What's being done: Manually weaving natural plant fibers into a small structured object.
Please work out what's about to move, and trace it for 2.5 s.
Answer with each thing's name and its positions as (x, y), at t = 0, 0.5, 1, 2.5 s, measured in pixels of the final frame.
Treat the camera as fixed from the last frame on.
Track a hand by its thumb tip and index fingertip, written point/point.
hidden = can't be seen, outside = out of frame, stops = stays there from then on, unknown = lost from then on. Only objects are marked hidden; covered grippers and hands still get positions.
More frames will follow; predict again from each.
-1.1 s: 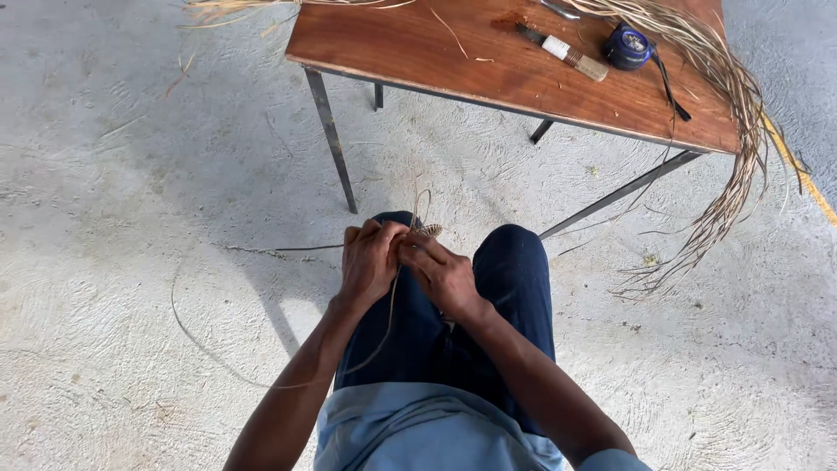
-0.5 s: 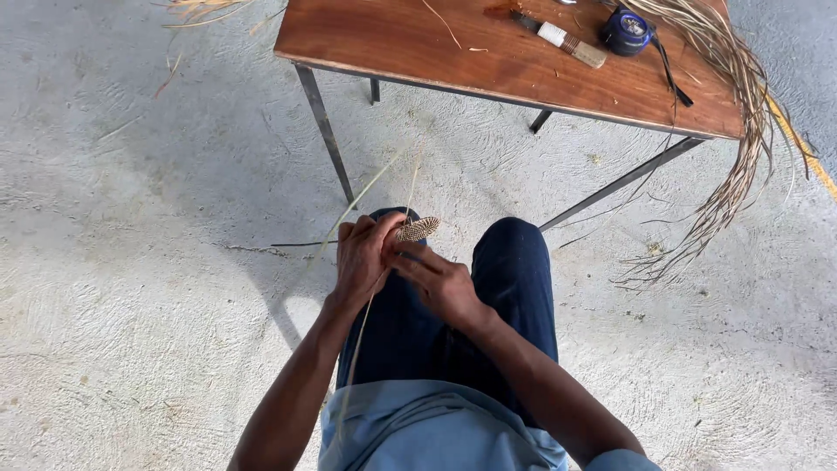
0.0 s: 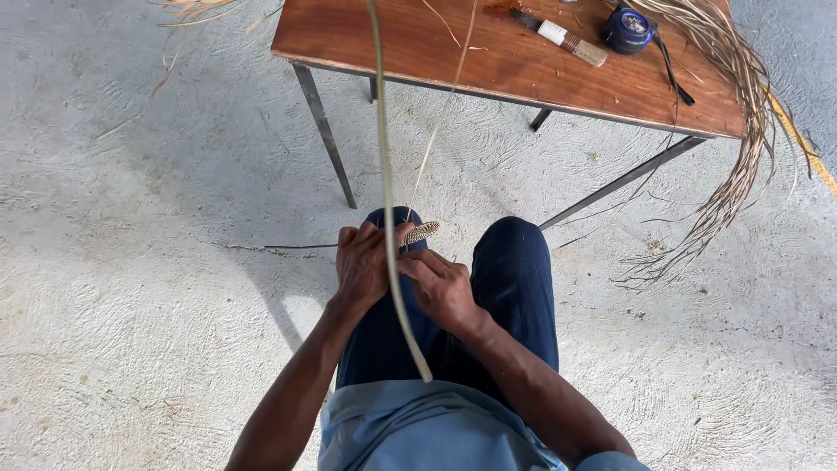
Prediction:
long pale fiber strand: (434, 131) (450, 140) (417, 173) (403, 338)
left hand: (405, 246)/(408, 220) (404, 239)/(409, 226) (394, 229)/(404, 212) (407, 237)/(407, 238)
right hand: (414, 274)/(398, 262) (410, 200)/(407, 198) (419, 224)/(415, 215) (385, 226)/(381, 213)

